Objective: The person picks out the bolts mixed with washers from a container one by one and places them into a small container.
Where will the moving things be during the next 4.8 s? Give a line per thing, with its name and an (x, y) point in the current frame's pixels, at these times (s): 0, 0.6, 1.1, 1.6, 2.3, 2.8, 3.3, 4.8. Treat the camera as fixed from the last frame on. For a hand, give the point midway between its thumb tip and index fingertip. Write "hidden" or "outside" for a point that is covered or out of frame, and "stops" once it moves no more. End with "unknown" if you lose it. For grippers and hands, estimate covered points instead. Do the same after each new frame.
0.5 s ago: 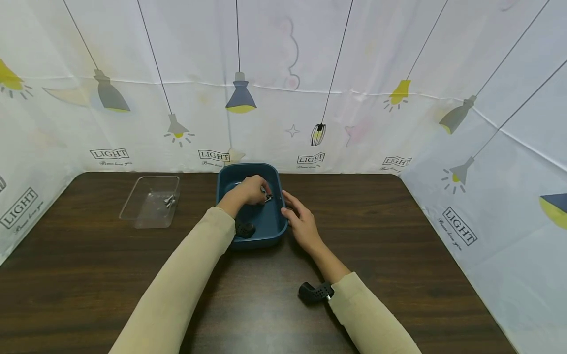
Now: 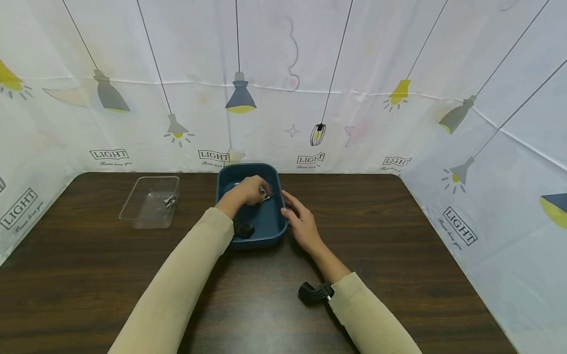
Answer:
silver bolt: (266, 198) (260, 201) (261, 200) (256, 197) (247, 193) (234, 189) (209, 187) (188, 187)
left hand: (274, 196) (269, 197) (270, 198) (264, 196) (254, 193) (243, 189) (218, 188) (198, 188)

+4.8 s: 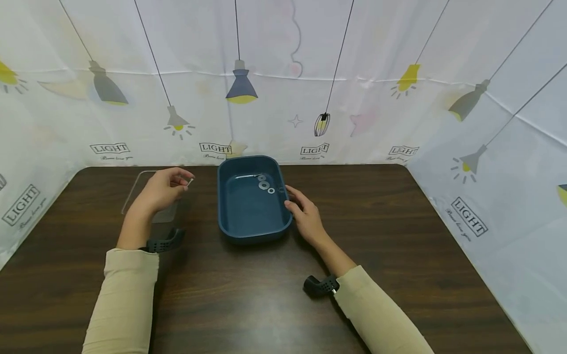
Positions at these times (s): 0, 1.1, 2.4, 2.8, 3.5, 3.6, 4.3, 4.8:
silver bolt: (190, 182) (189, 184) (203, 186) (203, 191) (207, 195) stops
left hand: (200, 182) (198, 185) (210, 186) (211, 189) (215, 193) stops

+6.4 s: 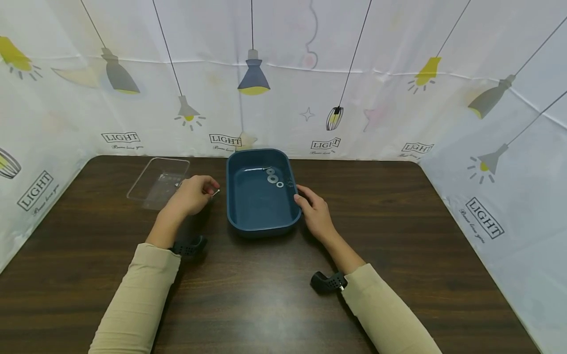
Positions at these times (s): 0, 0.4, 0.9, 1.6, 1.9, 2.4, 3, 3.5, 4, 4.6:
silver bolt: (216, 192) (216, 191) (216, 192) (217, 192) (217, 193) (216, 193) (216, 191) (208, 185) (197, 178) (186, 173)
left hand: (223, 191) (223, 191) (223, 191) (223, 192) (224, 192) (223, 192) (222, 190) (215, 184) (206, 179) (194, 172)

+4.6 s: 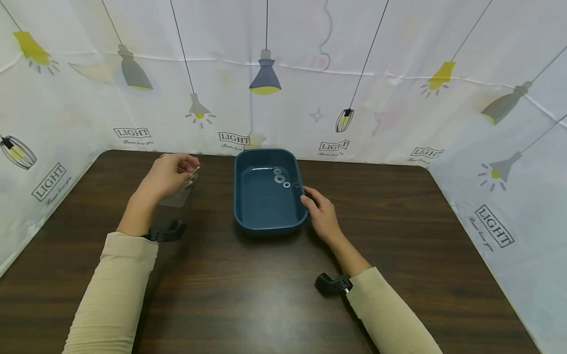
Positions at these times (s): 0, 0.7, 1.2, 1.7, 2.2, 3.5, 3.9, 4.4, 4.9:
silver bolt: (196, 170) (184, 167) (183, 174) (183, 178) (185, 180) hidden (180, 184) stops
left hand: (204, 170) (193, 167) (192, 173) (190, 175) (191, 177) (226, 151) (268, 153) (283, 160) (285, 167)

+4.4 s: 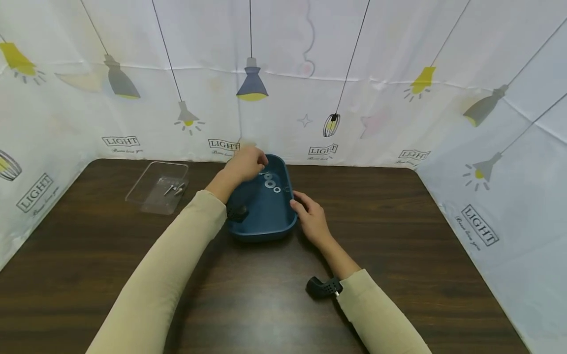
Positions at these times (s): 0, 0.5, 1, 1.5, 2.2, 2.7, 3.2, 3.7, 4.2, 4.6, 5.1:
small silver bolt: hidden hidden (266, 178) (264, 179) (265, 179) (273, 184) (265, 177) (241, 173) (209, 166) (203, 167) (202, 170)
left hand: (272, 165) (275, 171) (273, 176) (271, 179) (270, 182) (275, 182) (267, 178) (250, 175) (226, 168) (219, 169) (218, 172)

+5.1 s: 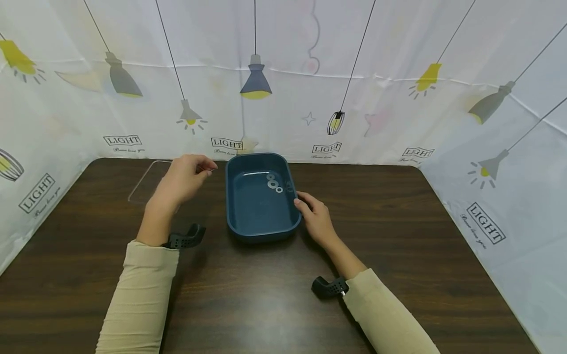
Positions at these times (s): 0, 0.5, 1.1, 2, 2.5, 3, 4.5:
small silver bolt: (213, 170) (224, 212) (224, 212) (219, 212) (217, 213) (196, 197) hidden
left hand: (222, 171) (226, 176) (223, 189) (230, 217) (228, 212) (214, 193) (181, 178)

